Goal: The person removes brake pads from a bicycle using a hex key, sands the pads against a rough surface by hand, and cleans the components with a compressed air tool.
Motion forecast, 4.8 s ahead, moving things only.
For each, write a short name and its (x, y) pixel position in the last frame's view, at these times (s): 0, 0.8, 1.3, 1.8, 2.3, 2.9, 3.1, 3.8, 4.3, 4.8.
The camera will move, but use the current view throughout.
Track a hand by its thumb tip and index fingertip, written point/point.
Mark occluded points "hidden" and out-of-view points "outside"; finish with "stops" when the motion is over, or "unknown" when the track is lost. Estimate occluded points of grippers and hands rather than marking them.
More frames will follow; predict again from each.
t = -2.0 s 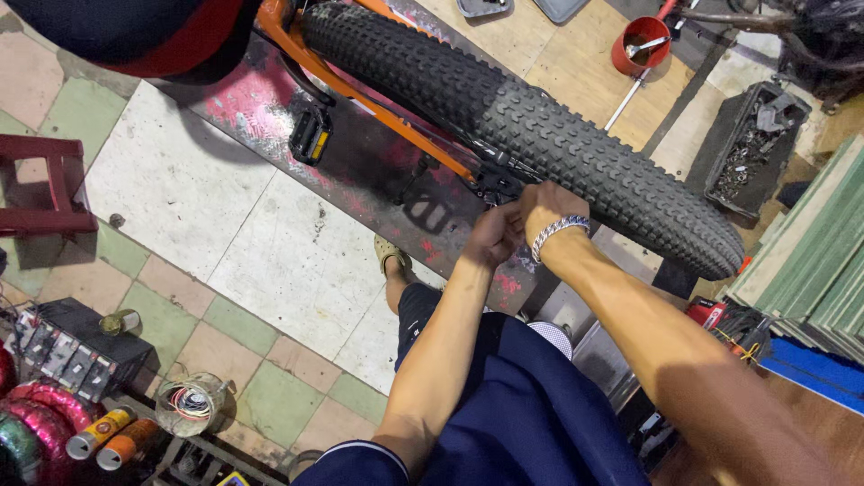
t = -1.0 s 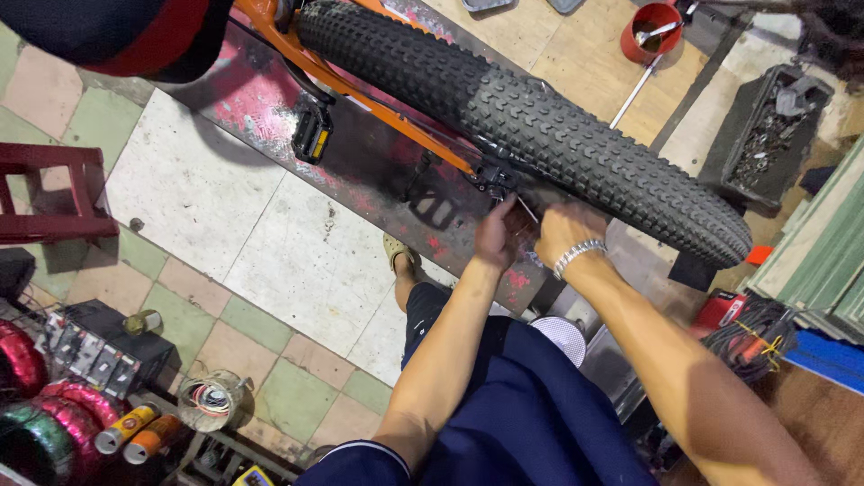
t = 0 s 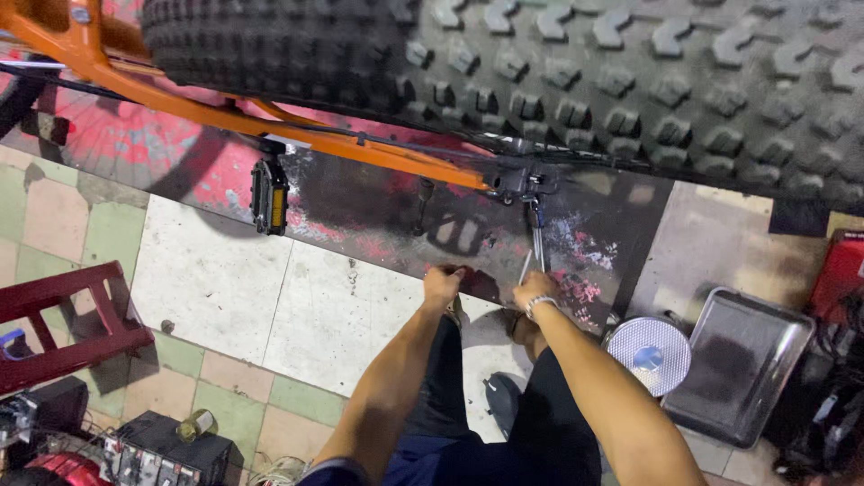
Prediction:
black brake caliper: (520, 180) (521, 181) (491, 226) (473, 222) (440, 264) hidden hidden hidden (472, 214) (472, 214)
silver hex key: (525, 267) (509, 253) stops
hex key set in blue holder: (537, 236) (537, 236) (537, 236) (537, 236) (537, 236) (539, 254) (540, 261) (542, 286) (531, 346) (491, 363)
left hand: (472, 258)/(465, 257) (450, 302)/(456, 299) (438, 261)/(437, 230) (459, 274)/(442, 228) (452, 263)/(450, 239) (483, 229)/(465, 207) (478, 247)/(464, 226) (469, 328)/(469, 311) (483, 394)/(513, 333) (440, 418)/(476, 352)
right hand: (507, 279)/(517, 274) (527, 193)/(532, 170) (505, 230)/(511, 212) (527, 216)/(487, 235) (463, 298)/(468, 274) (522, 225)/(533, 216) (520, 184)/(530, 174) (547, 307)/(556, 292) (550, 376)/(566, 340) (516, 386)/(527, 346)

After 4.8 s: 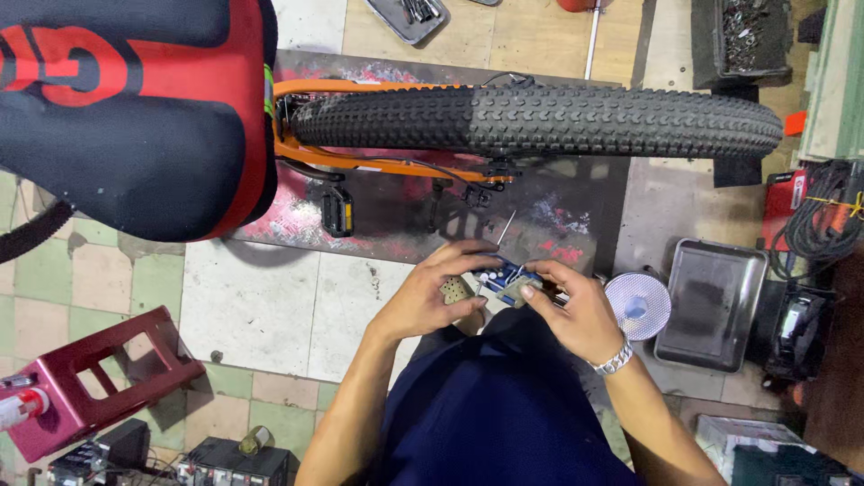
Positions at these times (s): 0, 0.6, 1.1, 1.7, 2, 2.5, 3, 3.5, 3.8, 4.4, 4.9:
hex key set in blue holder: (505, 281) (504, 284) (490, 270) (481, 268) (468, 287) (470, 290) (477, 276) (481, 277) (480, 297) (538, 253) (533, 231)
small thin hex key: hidden hidden hidden hidden hidden hidden hidden hidden (448, 290) (418, 251) (434, 259)
left hand: (482, 309)/(496, 264) (474, 287)/(462, 263) (466, 262)/(457, 247) (464, 292)/(446, 236) (473, 265)/(465, 256) (465, 323)/(477, 282) (469, 299)/(463, 285) (473, 303)/(467, 288) (456, 297)/(444, 292) (424, 244)/(423, 240) (458, 242)/(446, 248)
right hand: (523, 292)/(525, 269) (514, 294)/(519, 276) (496, 290)/(505, 275) (494, 289)/(498, 262) (485, 306)/(489, 278) (488, 309)/(489, 286) (488, 294)/(488, 279) (489, 297)/(495, 277) (492, 312)/(496, 289) (529, 243)/(531, 236) (524, 151)/(533, 147)

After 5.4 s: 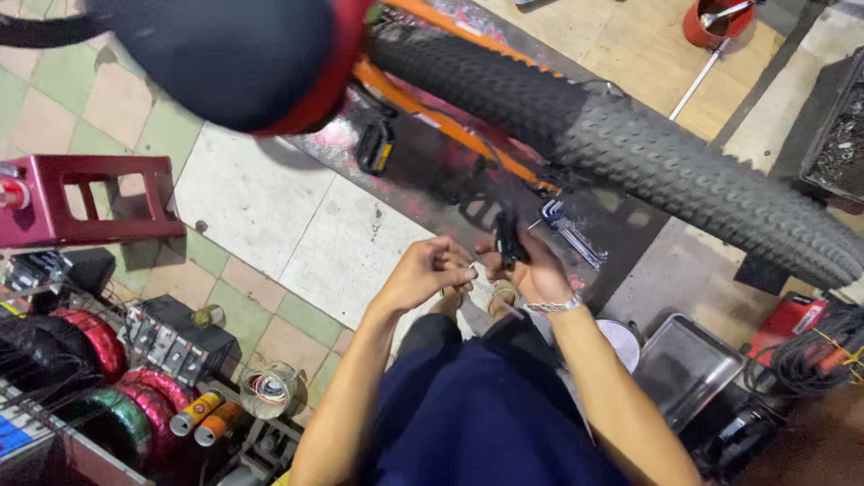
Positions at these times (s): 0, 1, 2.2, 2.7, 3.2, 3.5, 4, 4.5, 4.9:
small thin hex key: (468, 267) (474, 235) (478, 236) (483, 245) (488, 254) (490, 258) (482, 187) (478, 223) (490, 189)
left hand: (470, 277)/(468, 266) (487, 230)/(485, 225) (490, 235)/(489, 224) (491, 230)/(492, 221) (504, 231)/(488, 240) (500, 255)/(515, 267) (500, 223)/(491, 211) (484, 263)/(496, 236) (489, 261)/(493, 239)
right hand: (525, 223)/(492, 226) (519, 220)/(493, 236) (512, 223)/(488, 234) (519, 216)/(496, 234) (516, 209)/(503, 219) (506, 216)/(504, 223) (519, 219)/(502, 231) (517, 221)/(497, 225) (524, 227)/(507, 218)

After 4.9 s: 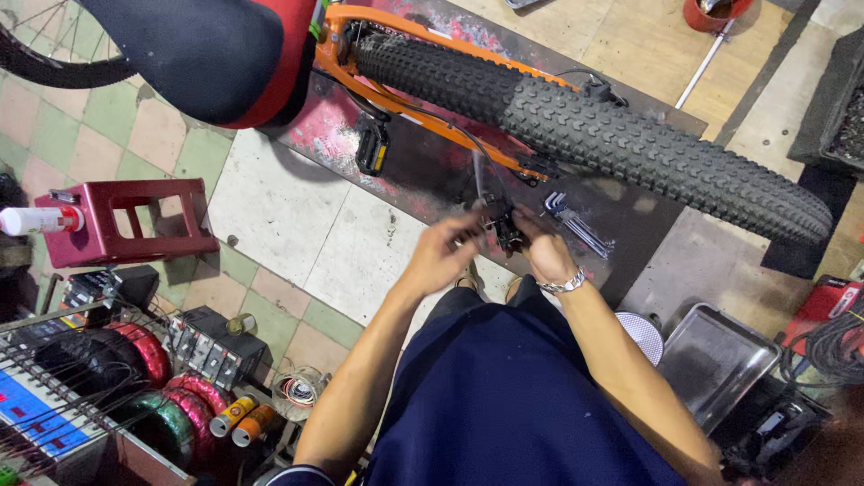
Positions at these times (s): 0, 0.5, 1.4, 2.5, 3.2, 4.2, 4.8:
black brake caliper: (504, 227) (501, 225) (499, 225) (509, 221) (503, 225) (487, 222) (488, 225)
small thin hex key: (478, 178) (466, 182) (474, 224) hidden hidden hidden hidden
left hand: (481, 247)/(485, 226) (474, 232)/(478, 213) (484, 230)/(482, 223) (448, 227)/(453, 215) (491, 220)/(486, 212) (476, 220)/(469, 222) (480, 230)/(471, 224)
right hand: (519, 215)/(504, 208) (515, 216)/(508, 204) (512, 215)/(502, 207) (516, 211)/(507, 206) (512, 214)/(500, 211) (497, 224)/(495, 211) (498, 226)/(494, 219)

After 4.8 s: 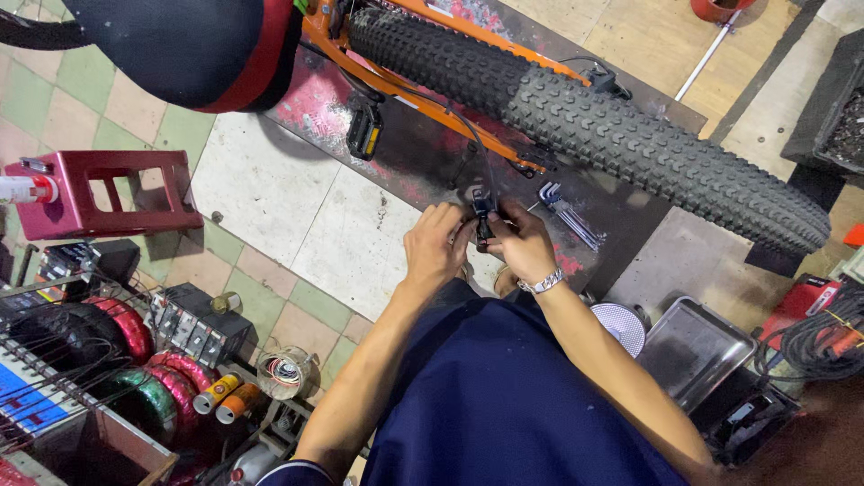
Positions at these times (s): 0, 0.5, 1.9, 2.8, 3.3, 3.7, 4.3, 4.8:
black brake caliper: (482, 216) (483, 214) (507, 211) (541, 189) (514, 212) (498, 213) stops
left hand: (474, 223)/(465, 216) (476, 210)/(470, 221) (454, 225)/(448, 216) (501, 177)/(502, 180) (486, 221)/(485, 207) (492, 232)/(484, 209) stops
right hand: (492, 218)/(488, 210) (492, 216)/(487, 208) (514, 224)/(512, 202) (564, 200)/(554, 192) (541, 221)/(533, 211) (534, 223)/(526, 212) (533, 227)/(528, 226) (531, 222)/(527, 217)

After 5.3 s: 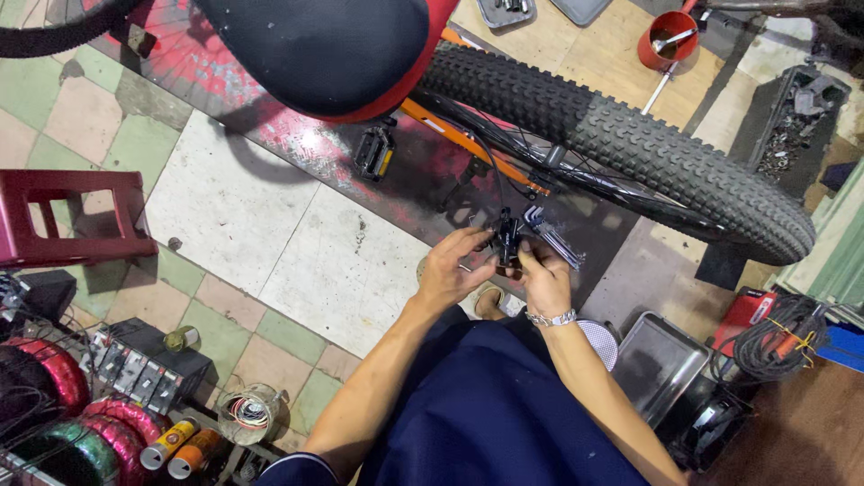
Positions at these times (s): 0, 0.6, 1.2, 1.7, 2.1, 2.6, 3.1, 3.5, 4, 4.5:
black brake caliper: (508, 239) (517, 232) (526, 207) (511, 197) (511, 197) (511, 197) (511, 197) hidden hidden hidden
small grey brake pad: hidden (491, 243) (432, 259) (439, 263) (423, 224) (411, 240) (394, 264) (264, 339) outside outside
small grey brake pad: hidden hidden hidden hidden hidden hidden (467, 295) (336, 298) (95, 304) outside
left hand: (495, 259)/(489, 230) (480, 245)/(478, 240) (422, 263)/(422, 258) (431, 260)/(438, 253) (430, 210)/(430, 215) (474, 168)/(477, 154) (386, 264)/(391, 267) (246, 354)/(262, 346) outside outside
right hand: (522, 245)/(514, 244) (529, 237)/(521, 239) (544, 198)/(548, 186) (492, 268)/(492, 264) (499, 241)/(503, 235) (490, 188)/(497, 173) (464, 284)/(455, 281) (279, 336)/(283, 345) (97, 296)/(116, 305) outside

